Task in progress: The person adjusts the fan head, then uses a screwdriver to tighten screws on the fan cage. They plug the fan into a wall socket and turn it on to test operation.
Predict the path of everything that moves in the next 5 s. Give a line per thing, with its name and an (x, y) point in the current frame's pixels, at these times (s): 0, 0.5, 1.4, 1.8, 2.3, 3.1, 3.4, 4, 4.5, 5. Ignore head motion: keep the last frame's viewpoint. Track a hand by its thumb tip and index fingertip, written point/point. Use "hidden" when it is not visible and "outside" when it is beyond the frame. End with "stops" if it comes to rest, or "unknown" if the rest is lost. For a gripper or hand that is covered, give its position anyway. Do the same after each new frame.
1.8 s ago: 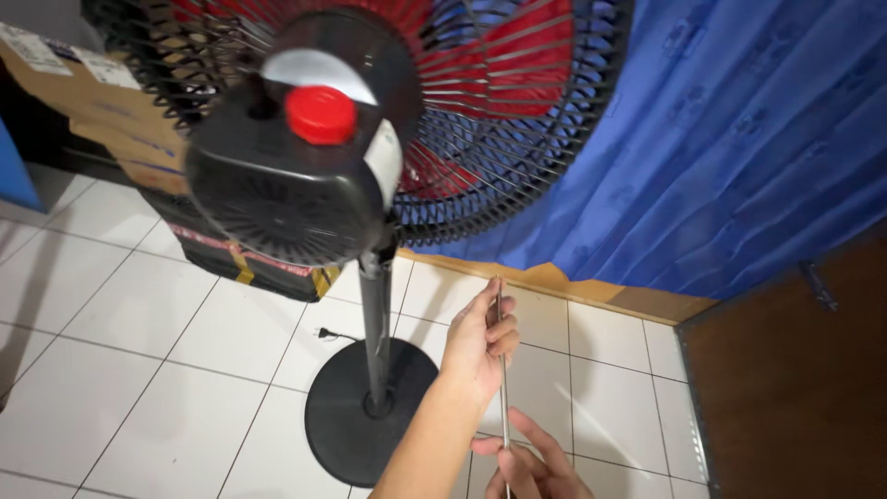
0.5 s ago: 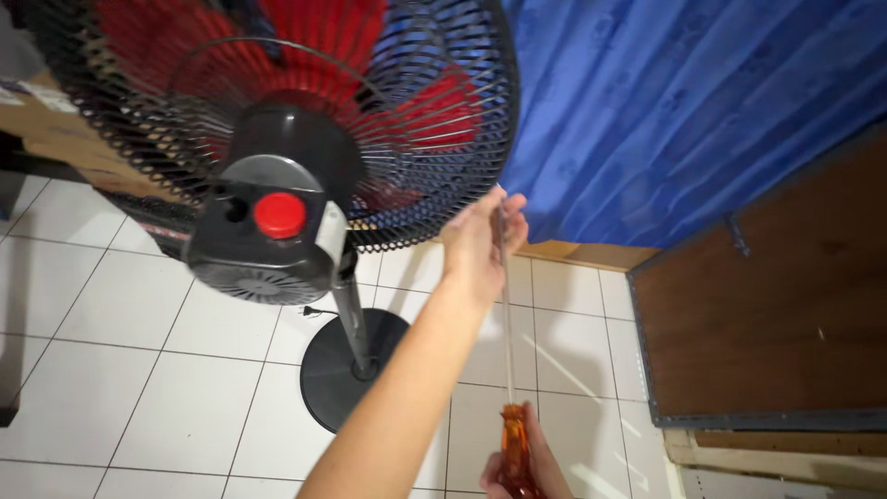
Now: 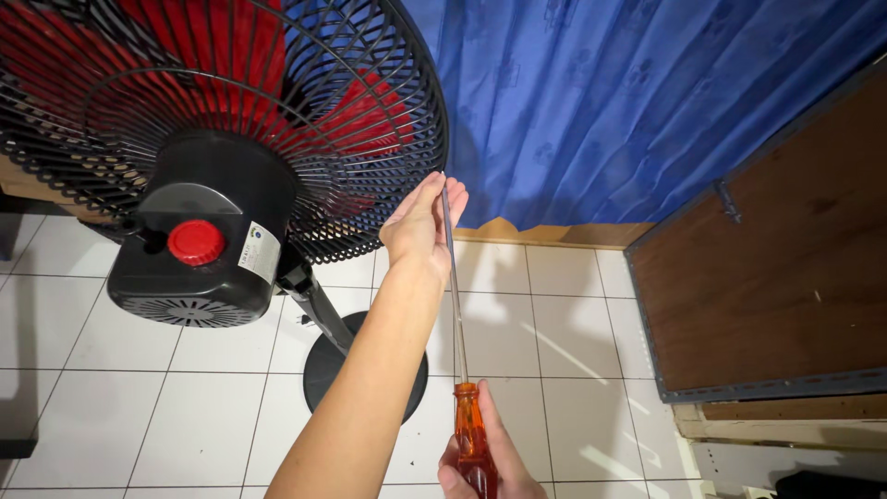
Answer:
long screwdriver with orange handle: (463, 360) (458, 353) (469, 332) (476, 323) (492, 293) (522, 268) (521, 265) (493, 270) (492, 267) (465, 277)
small metal screw: (442, 173) (436, 170) (431, 156) (426, 148) (423, 134) (420, 136) (418, 137) (419, 131) (415, 142) hidden
left hand: (439, 180)/(440, 177) (432, 182)/(435, 168) (483, 205)/(416, 161) (484, 201)/(413, 154) (478, 187)/(404, 142) (478, 165)/(403, 142) (478, 163)/(408, 145) (467, 168)/(409, 137) (465, 179)/(406, 147) (447, 46)/(436, 18)
right hand: (448, 466)/(487, 388) (443, 456)/(483, 383) (470, 429)/(493, 360) (482, 416)/(501, 341) (508, 382)/(517, 305) (556, 352)/(546, 272) (556, 349)/(548, 273) (516, 355)/(521, 285) (517, 343)/(516, 282) (462, 348)/(476, 321)

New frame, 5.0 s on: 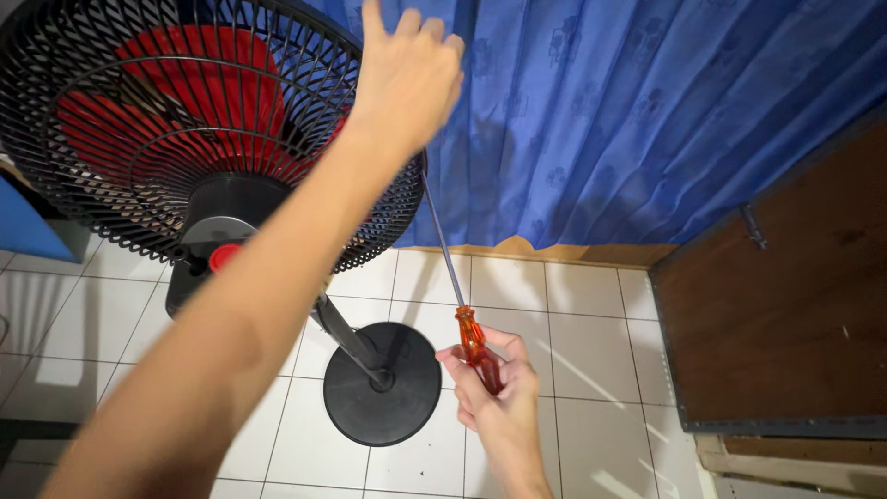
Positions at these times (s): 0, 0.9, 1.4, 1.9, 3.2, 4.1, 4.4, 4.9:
left hand: (452, 82)/(442, 57) (403, 168)/(419, 79) (412, 173)/(427, 91) (411, 176)/(422, 94) (411, 181)/(423, 104) stops
right hand: (450, 361)/(468, 336) (438, 336)/(475, 341) (459, 350)/(484, 362) (459, 342)/(481, 353) (451, 325)/(463, 347) (472, 308)/(444, 331) (461, 310)/(436, 329) (446, 301)/(438, 324)

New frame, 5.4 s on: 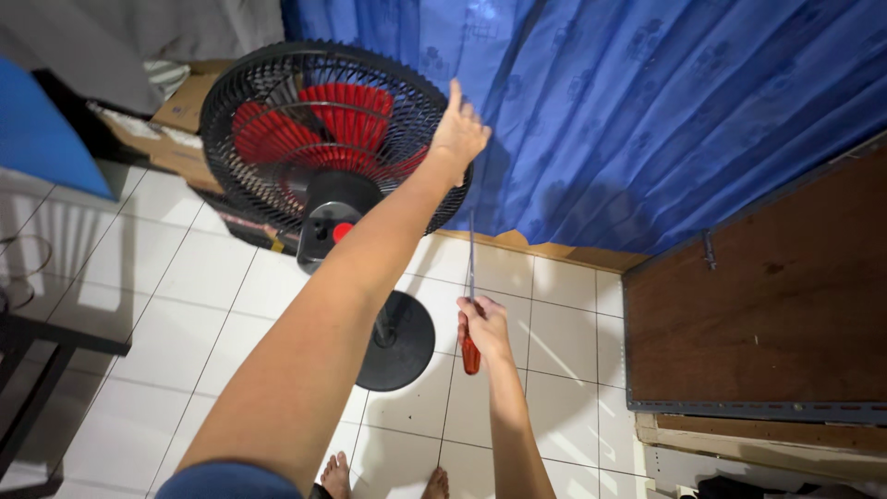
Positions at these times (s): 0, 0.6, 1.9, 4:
long screwdriver with orange handle: (473, 294) (379, 401) (310, 354) (288, 377)
left hand: (453, 186)/(476, 128) (368, 348)/(366, 330) (256, 375)/(257, 368) (199, 323)/(211, 316)
right hand: (459, 301)/(458, 307) (373, 412)/(371, 403) (306, 373)/(306, 363) unknown

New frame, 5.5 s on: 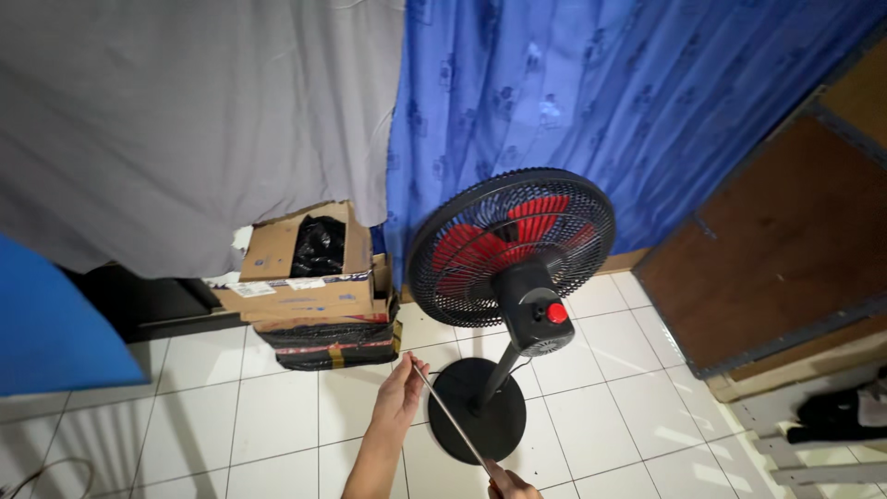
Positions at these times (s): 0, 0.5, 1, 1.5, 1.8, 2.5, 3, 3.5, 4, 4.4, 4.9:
long screwdriver with orange handle: (468, 444) (477, 457) (485, 464) (490, 471) (492, 472) (456, 443) (455, 423) (452, 417) (454, 414) (456, 414) (462, 410)
small metal screw: (410, 356) (422, 369) (428, 368) (433, 380) (437, 377) (440, 353) (445, 332) (439, 332) (442, 331) (445, 333) hidden
left hand: (405, 360)/(412, 358) (414, 365)/(419, 366) (422, 364)/(428, 367) (425, 370)/(432, 373) (432, 372)/(438, 373) (435, 352)/(438, 354) (441, 332)/(444, 331) (436, 334)/(437, 330) (439, 343)/(439, 331) (442, 344)/(442, 332) (421, 338)/(414, 315)
right hand: (493, 481)/(483, 450) outside/(496, 474) outside/(505, 484) outside/(512, 488) outside/(509, 488) (458, 481)/(469, 462) (454, 466)/(467, 442) (453, 461)/(466, 434) (455, 457)/(467, 430) (458, 457)/(470, 430) (461, 449)/(476, 438)

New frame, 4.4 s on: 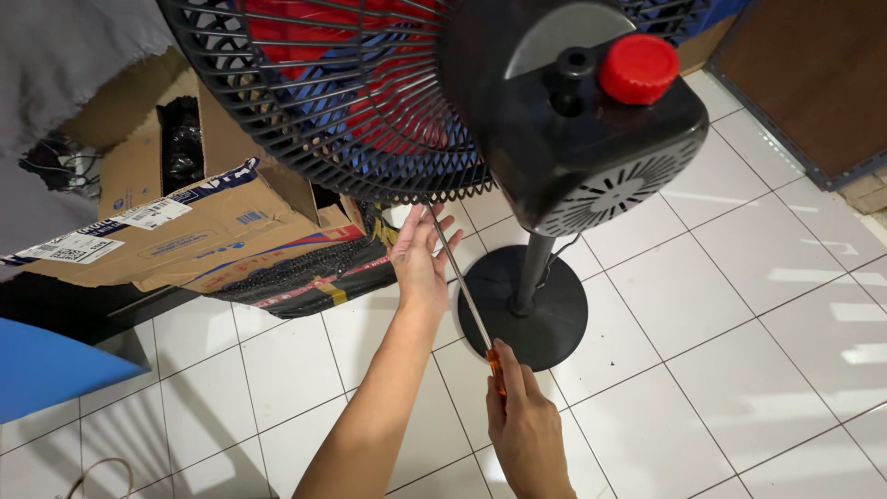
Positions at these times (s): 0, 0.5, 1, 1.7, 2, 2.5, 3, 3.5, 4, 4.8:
left hand: (426, 221)/(425, 204) (396, 223)/(376, 193) (425, 219)/(410, 194) (431, 211)/(399, 201) (431, 211)/(404, 194) (433, 213)/(405, 192) (436, 214)/(403, 188) (421, 186)/(400, 198) (426, 193)/(403, 198) (422, 194)/(399, 208)
right hand: (494, 383)/(503, 338) (495, 372)/(516, 349) (511, 338)/(506, 363) (513, 368)/(515, 363) (489, 380)/(521, 361) (482, 374)/(514, 361) (503, 349)/(517, 352) (490, 350)/(504, 361) (486, 357)/(505, 364) (496, 343)/(487, 359)

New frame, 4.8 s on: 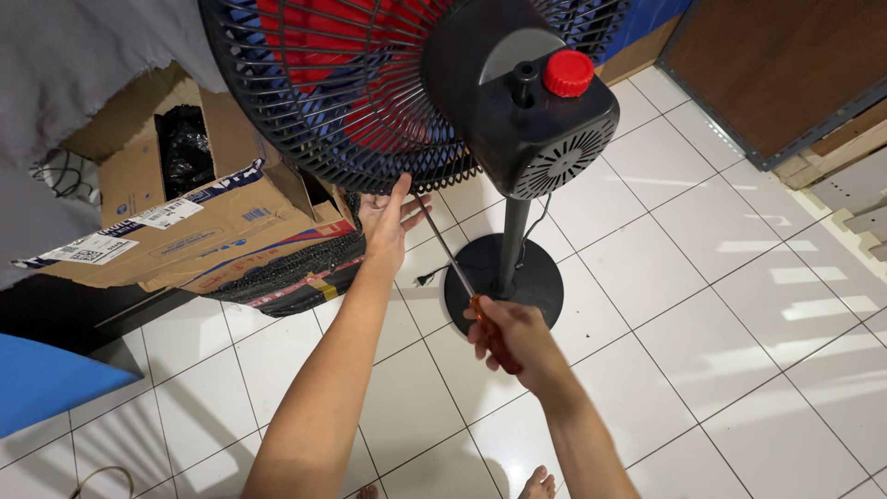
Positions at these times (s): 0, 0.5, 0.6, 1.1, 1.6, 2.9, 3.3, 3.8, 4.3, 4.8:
left hand: (406, 177)/(384, 192) (406, 177)/(388, 187) (405, 176)/(390, 184) (407, 177)/(392, 178) (409, 179)/(392, 177) (409, 178)/(392, 174) (408, 179)/(394, 176) stops
right hand: (480, 300)/(473, 316) (479, 318)/(481, 314) (483, 312)/(470, 315) (482, 310)/(476, 325) (473, 315)/(488, 311) (474, 302)/(462, 325) (478, 301)/(452, 324) (459, 309)/(458, 320) (473, 305)/(447, 321) (468, 307)/(451, 316)

